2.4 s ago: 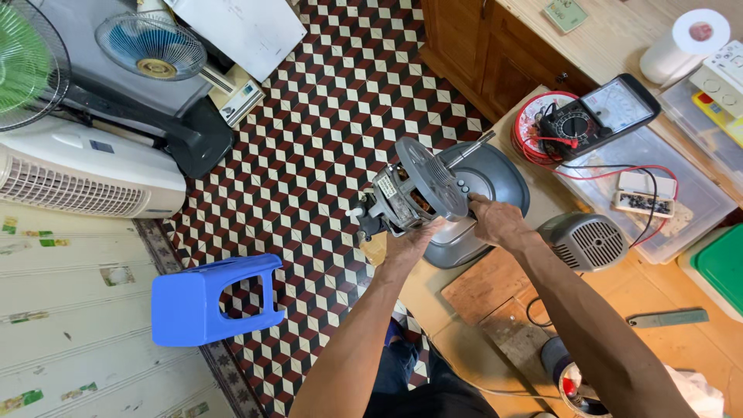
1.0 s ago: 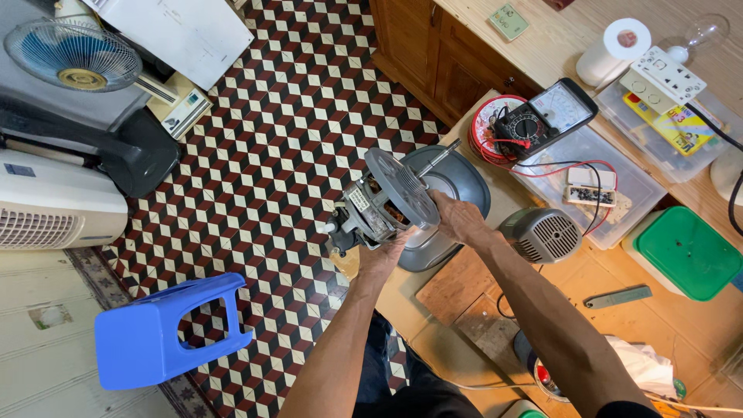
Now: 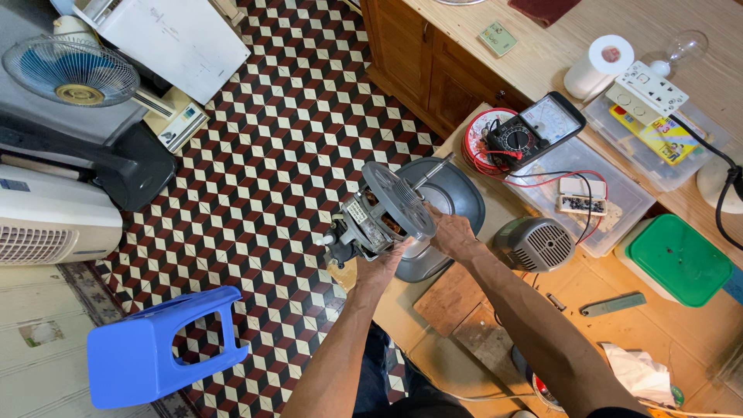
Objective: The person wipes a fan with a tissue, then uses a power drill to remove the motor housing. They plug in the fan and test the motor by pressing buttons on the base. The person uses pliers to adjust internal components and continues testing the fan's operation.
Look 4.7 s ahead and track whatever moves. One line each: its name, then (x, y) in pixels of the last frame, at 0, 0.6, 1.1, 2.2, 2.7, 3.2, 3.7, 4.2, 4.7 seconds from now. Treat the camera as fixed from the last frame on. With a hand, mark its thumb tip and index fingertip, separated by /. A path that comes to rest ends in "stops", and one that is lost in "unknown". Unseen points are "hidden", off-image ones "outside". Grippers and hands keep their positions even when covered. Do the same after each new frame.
grey table fan with exposed motor: (401, 223) (401, 223) (401, 218) (380, 214) (383, 213) (389, 215) (413, 223) stops
fan's white power cord with plug: (488, 397) (488, 397) (488, 397) (488, 397) (488, 397) (488, 397) (488, 397) (488, 397) outside
left hand: (364, 230)/(388, 219) (369, 229)/(385, 219) (368, 223)/(389, 214) (395, 228)/(385, 221) (398, 232)/(381, 212) (386, 228)/(392, 229) (376, 290)/(383, 292) (363, 274)/(371, 256) (343, 252)/(354, 260)
right hand: (436, 240)/(424, 201) (439, 241)/(423, 201) (433, 237)/(429, 207) (422, 216)/(423, 201) (425, 212)/(427, 196) (447, 243)/(451, 231) (472, 303)/(480, 294) (480, 319)/(521, 310) (425, 378)/(454, 371)

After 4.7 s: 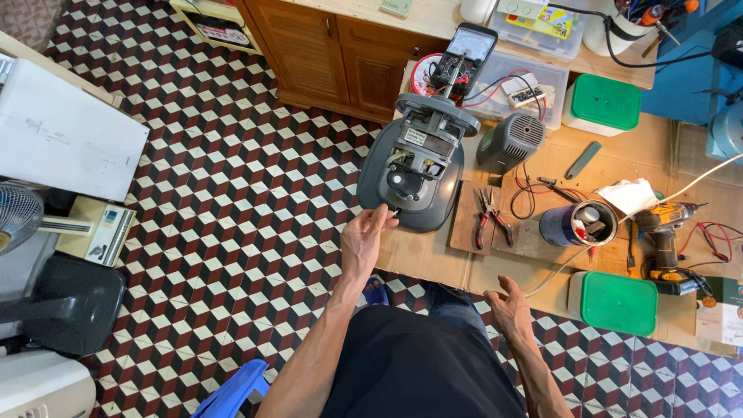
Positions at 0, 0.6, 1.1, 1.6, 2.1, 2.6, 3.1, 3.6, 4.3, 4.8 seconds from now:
grey table fan with exposed motor: (416, 163) (416, 163) (416, 163) (416, 163) (424, 168) (436, 160) (469, 157) (463, 156) (358, 217) (407, 202)
fan's white power cord with plug: (557, 271) (544, 278) (538, 282) (545, 290) (554, 294) (563, 282) (594, 276) (567, 275) (552, 307) (569, 283)
left hand: (384, 207)/(390, 216) (393, 222)/(398, 224) (388, 228)/(391, 237) (392, 242)/(394, 226) (432, 188)/(427, 173) (450, 170)/(442, 153) (484, 152)/(461, 130) (485, 117)/(448, 114) (371, 164)/(347, 172) (387, 160)/(374, 162)
right hand: (489, 291)/(502, 274) (458, 285)/(464, 270) (454, 291)/(460, 277) (467, 306)/(470, 292) (494, 311)/(497, 297) (531, 308)/(531, 298) (546, 285)/(546, 274) (520, 288)/(505, 282) (452, 302)/(446, 276) (510, 310)/(488, 311)

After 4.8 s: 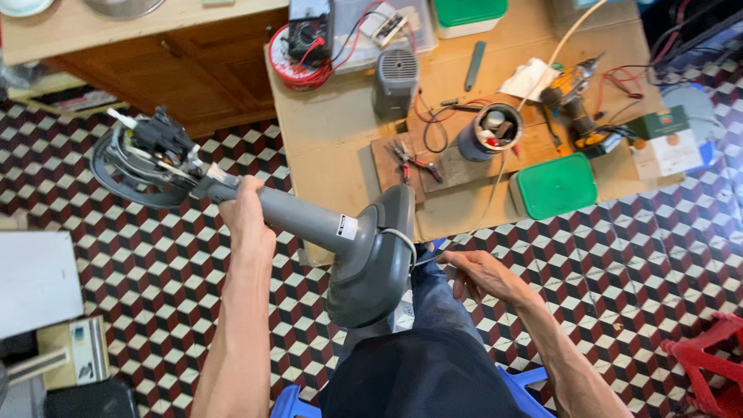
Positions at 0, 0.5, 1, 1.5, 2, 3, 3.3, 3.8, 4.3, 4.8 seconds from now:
grey table fan with exposed motor: (284, 211) (395, 168) (393, 184) (434, 148) (432, 152) (471, 105) stops
blue tin can of small parts: (491, 131) (491, 131) (486, 121) (524, 19) stops
fan's white power cord with plug: (488, 209) (541, 141) (553, 54) (553, 54) (553, 54) outside outside outside outside outside
left hand: (258, 175)/(255, 179) (366, 131)/(353, 157) (348, 156)/(337, 179) (388, 128)/(379, 155) (390, 135)/(393, 159) (433, 128)/(394, 139) (502, 86)/(460, 91) (477, 148)/(444, 150) stops
right hand: (448, 258)/(435, 264) (559, 179)/(554, 173) (503, 134)/(505, 74) (512, 25)/outside (569, 90)/(582, 72) outside outside outside outside outside

